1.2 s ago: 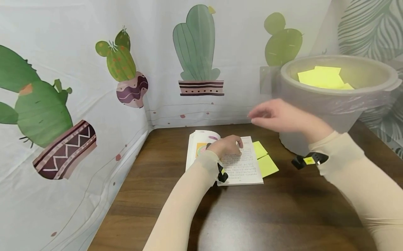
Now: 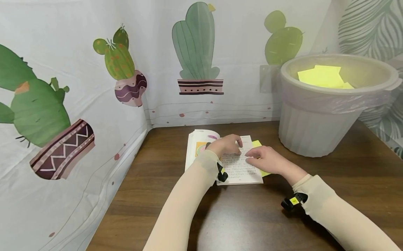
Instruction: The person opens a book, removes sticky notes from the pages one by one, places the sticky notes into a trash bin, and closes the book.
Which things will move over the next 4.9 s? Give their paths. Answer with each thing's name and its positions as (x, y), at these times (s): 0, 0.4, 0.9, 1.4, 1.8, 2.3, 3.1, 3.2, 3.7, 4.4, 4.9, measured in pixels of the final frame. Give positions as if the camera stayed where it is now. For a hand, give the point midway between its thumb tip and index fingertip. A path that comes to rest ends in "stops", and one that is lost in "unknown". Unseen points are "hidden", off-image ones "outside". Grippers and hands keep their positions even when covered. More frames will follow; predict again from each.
left hand: (236, 151) (236, 150) (236, 150) (236, 150) (236, 150) (236, 150) (236, 150) (237, 150) (239, 149) (220, 157) (208, 159)
right hand: (241, 157) (242, 159) (242, 155) (251, 144) (249, 146) (250, 145) (243, 151) (243, 151) (241, 154) (237, 160) (239, 158)

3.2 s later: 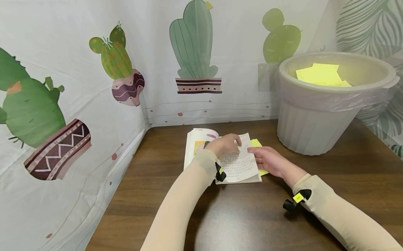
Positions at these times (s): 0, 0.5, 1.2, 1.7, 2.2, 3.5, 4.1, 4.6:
left hand: (235, 149) (237, 148) (219, 156) (207, 158) (205, 159) (202, 159) (200, 159) (195, 157)
right hand: (242, 150) (240, 153) (236, 159) (238, 158) (238, 155) (242, 139) (230, 132) (219, 130)

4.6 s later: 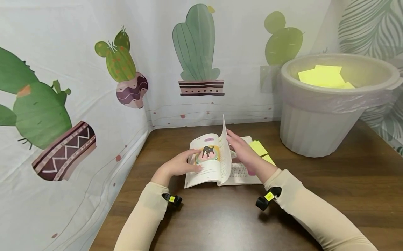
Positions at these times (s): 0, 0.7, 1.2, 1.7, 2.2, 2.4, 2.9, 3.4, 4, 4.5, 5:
left hand: (198, 159) (190, 160) (188, 161) (185, 161) (184, 162) (184, 162) (186, 161) (190, 161) (194, 161) (201, 160) (213, 158)
right hand: (222, 132) (209, 145) (204, 158) (204, 166) (206, 173) (206, 175) (208, 176) (208, 176) (211, 173) (220, 177) (227, 170)

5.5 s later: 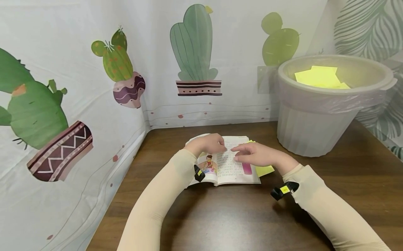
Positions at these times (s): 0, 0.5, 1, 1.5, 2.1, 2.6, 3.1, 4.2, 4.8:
left hand: (220, 150) (226, 147) (230, 146) stops
right hand: (228, 154) (235, 140) (243, 140) (244, 141) (247, 142) (246, 145) (246, 145) (247, 150) (247, 153)

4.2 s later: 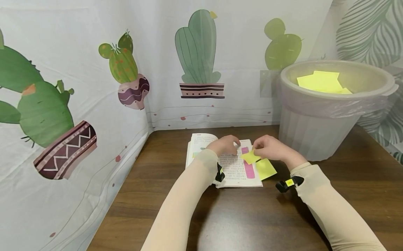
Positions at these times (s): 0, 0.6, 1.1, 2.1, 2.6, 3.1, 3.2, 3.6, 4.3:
yellow sticky note: (251, 157) (252, 158) (251, 157) (248, 149) (246, 145) (248, 135) (249, 132) (254, 118) (278, 79)
right hand: (249, 153) (249, 156) (249, 153) (246, 143) (244, 139) (247, 128) (248, 125) (252, 110) (275, 70)

